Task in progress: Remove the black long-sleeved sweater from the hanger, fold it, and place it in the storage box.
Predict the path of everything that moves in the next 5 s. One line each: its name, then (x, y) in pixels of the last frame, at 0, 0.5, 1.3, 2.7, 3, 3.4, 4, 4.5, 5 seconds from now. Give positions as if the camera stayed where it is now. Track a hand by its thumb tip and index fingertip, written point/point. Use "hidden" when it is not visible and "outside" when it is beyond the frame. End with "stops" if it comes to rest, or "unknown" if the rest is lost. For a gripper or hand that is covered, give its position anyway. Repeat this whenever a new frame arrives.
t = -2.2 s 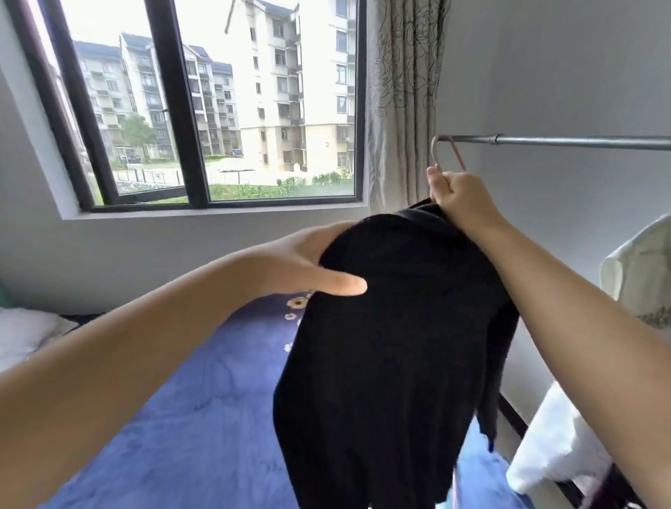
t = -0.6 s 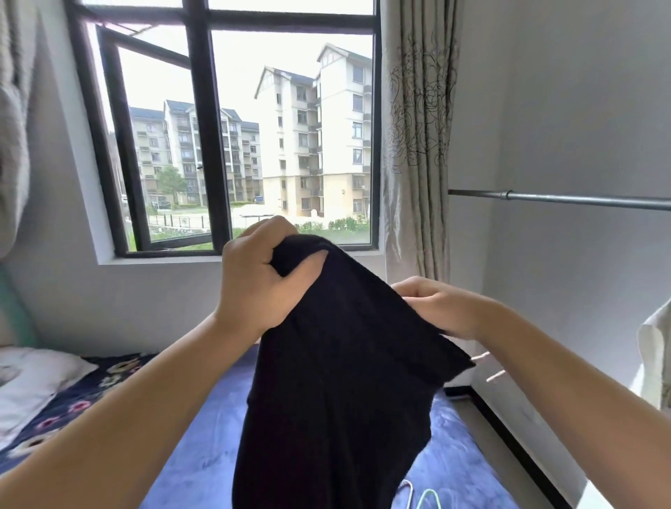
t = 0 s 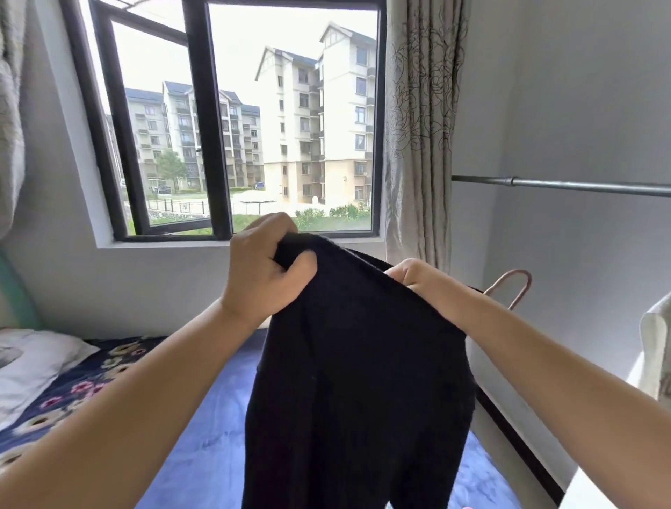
black long-sleeved sweater: (356, 388) (340, 439) outside (292, 335) (309, 361) (363, 366) (347, 405) (339, 374) (305, 397)
coral pink hanger: (503, 292) (432, 305) (509, 504) hidden hidden hidden hidden hidden outside
left hand: (300, 246)/(289, 252) (320, 347)/(299, 330) (319, 398)/(323, 395) (223, 221)/(211, 208) (328, 336)/(282, 288) (325, 330)/(335, 336) (304, 300)/(312, 303) (258, 265)/(272, 261) (201, 279)/(201, 275)
right hand: (372, 296)/(387, 318) (439, 224)/(448, 258) (480, 400)/(470, 420) (305, 186)/(292, 192) (326, 181)/(318, 200) (369, 185)/(362, 200) (408, 264)/(404, 273) (434, 254)/(400, 244) (398, 301)/(381, 296)

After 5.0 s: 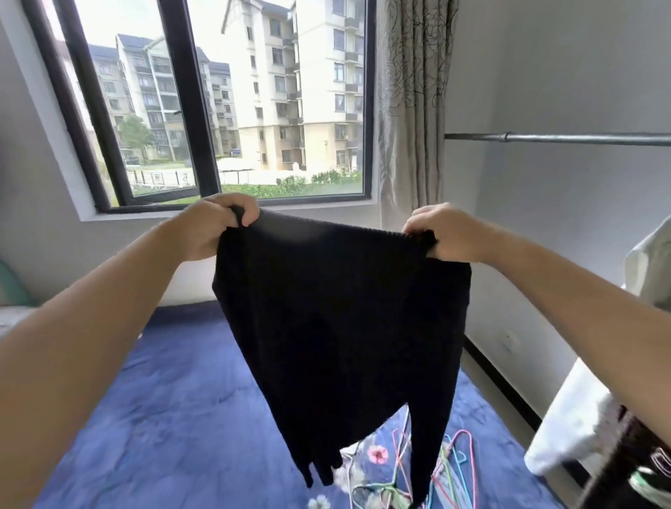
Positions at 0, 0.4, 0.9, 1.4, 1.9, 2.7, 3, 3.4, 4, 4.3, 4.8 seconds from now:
black long-sleeved sweater: (344, 336) (291, 401) outside hidden outside outside outside outside outside outside outside
left hand: (238, 234)/(244, 228) (169, 250)/(229, 220) outside unknown
right hand: (420, 249)/(403, 245) (413, 230)/(383, 223) (419, 480)/outside outside (179, 484)/(174, 492) (226, 411)/(236, 408) (241, 421)/(248, 421) (241, 438)/(251, 435) outside/(186, 501) outside outside

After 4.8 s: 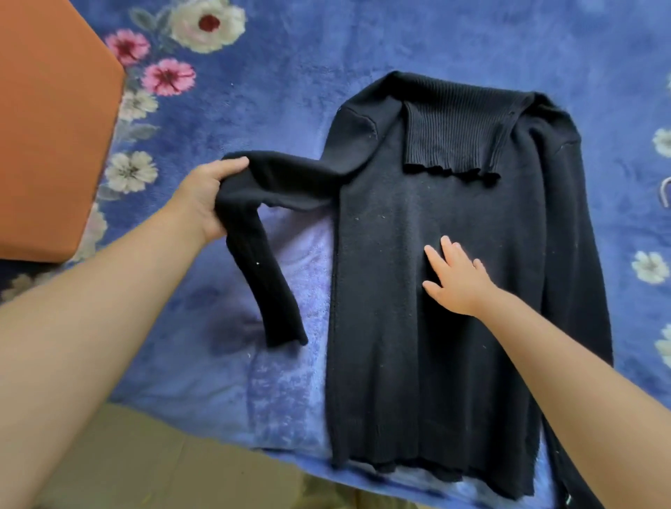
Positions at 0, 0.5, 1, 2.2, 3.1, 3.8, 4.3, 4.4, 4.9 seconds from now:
black long-sleeved sweater: (440, 278) (463, 275) (458, 264) (442, 249) (443, 243) (442, 247) (436, 237) (438, 241) (440, 231)
left hand: (247, 161)/(253, 165) (500, 59)/(482, 112) (365, 124)/(371, 99) (397, 117)/(382, 105) (334, 173)/(348, 160) (330, 110)/(319, 96) (324, 90)/(307, 94) (324, 93)/(306, 93) (342, 190)/(333, 160)
right hand: (423, 277)/(426, 242) (544, 247)/(524, 244) (456, 211)/(446, 195) (564, 156)/(580, 141) (529, 196)/(519, 178) (495, 150)/(492, 128) (503, 128)/(497, 131) (504, 140)/(502, 134) (414, 189)/(422, 159)

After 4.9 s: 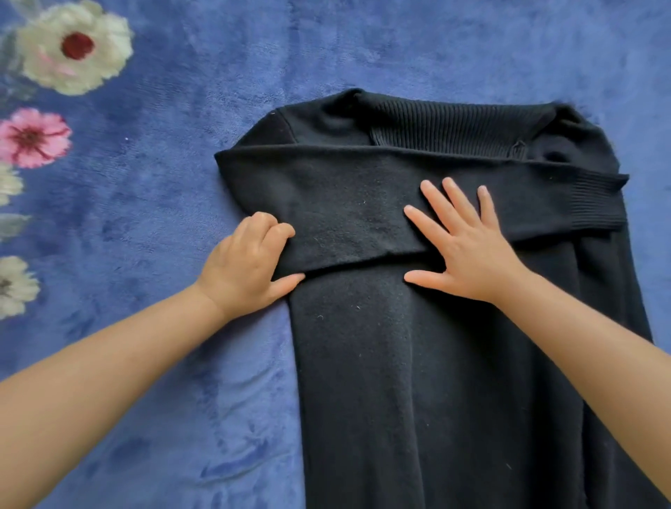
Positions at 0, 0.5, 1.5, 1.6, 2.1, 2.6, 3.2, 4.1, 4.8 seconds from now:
black long-sleeved sweater: (440, 325) (434, 346) (435, 357) (438, 359) (582, 461) (440, 347) (445, 335) (440, 327) (450, 324)
left hand: (304, 275)/(287, 236) (267, 261)/(274, 251) (506, 357)/(488, 325) (513, 358)/(492, 327) (504, 330)/(483, 282) (421, 269)/(369, 219) (303, 170)/(306, 158) (347, 242)/(343, 239) (347, 194)/(337, 172)
right hand: (400, 265)/(407, 210) (479, 269)/(491, 226) outside outside outside (625, 203)/(622, 161) outside/(665, 162) outside (615, 173)/(632, 140)

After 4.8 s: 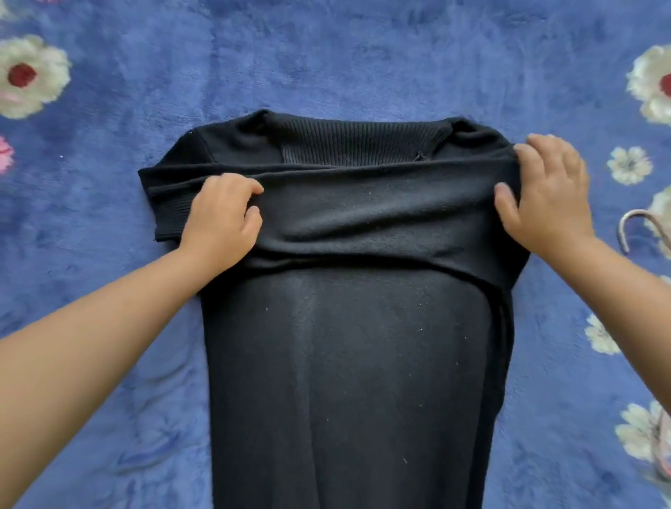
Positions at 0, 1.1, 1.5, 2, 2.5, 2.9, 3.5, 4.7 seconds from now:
black long-sleeved sweater: (354, 325) (349, 329) (353, 341) (353, 341) (351, 347) (348, 349) (347, 358) (363, 379)
left hand: (253, 205)/(252, 185) (300, 298)/(300, 265) (319, 465)/(317, 400) outside outside outside outside outside
right hand: (504, 185)/(522, 154) (488, 312)/(463, 267) (456, 451)/(434, 400) outside outside outside outside outside

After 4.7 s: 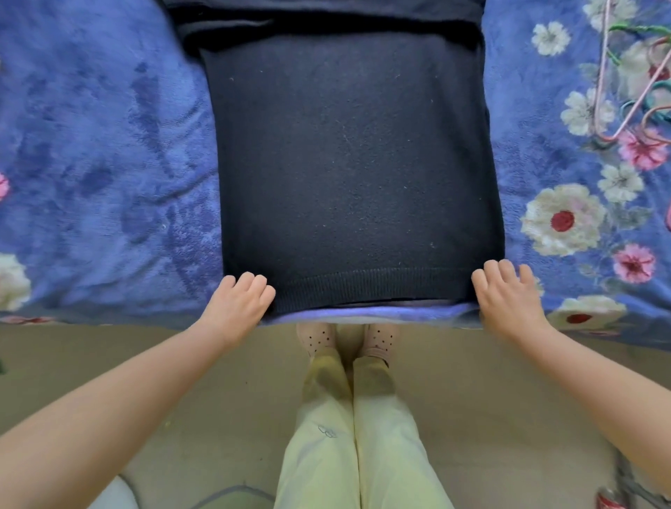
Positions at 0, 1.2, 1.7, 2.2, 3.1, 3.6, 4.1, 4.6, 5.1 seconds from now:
black long-sleeved sweater: (351, 110) (335, 149) (345, 123) (343, 145) (343, 134) (343, 119) (344, 74) (346, 96) (340, 80)
left hand: (225, 316)/(246, 306) (201, 256)/(204, 273) (194, 23)/(200, 37) (244, 9)/outside (251, 10)/(254, 3) (216, 52)/(194, 32) outside outside (340, 51)/(340, 36)
right hand: (501, 306)/(486, 285) (465, 262)/(468, 269) (506, 58)/(494, 70) (439, 23)/(423, 17) (436, 6)/(424, 4) (453, 61)/(463, 33) (499, 19)/outside outside (482, 89)/(513, 99)

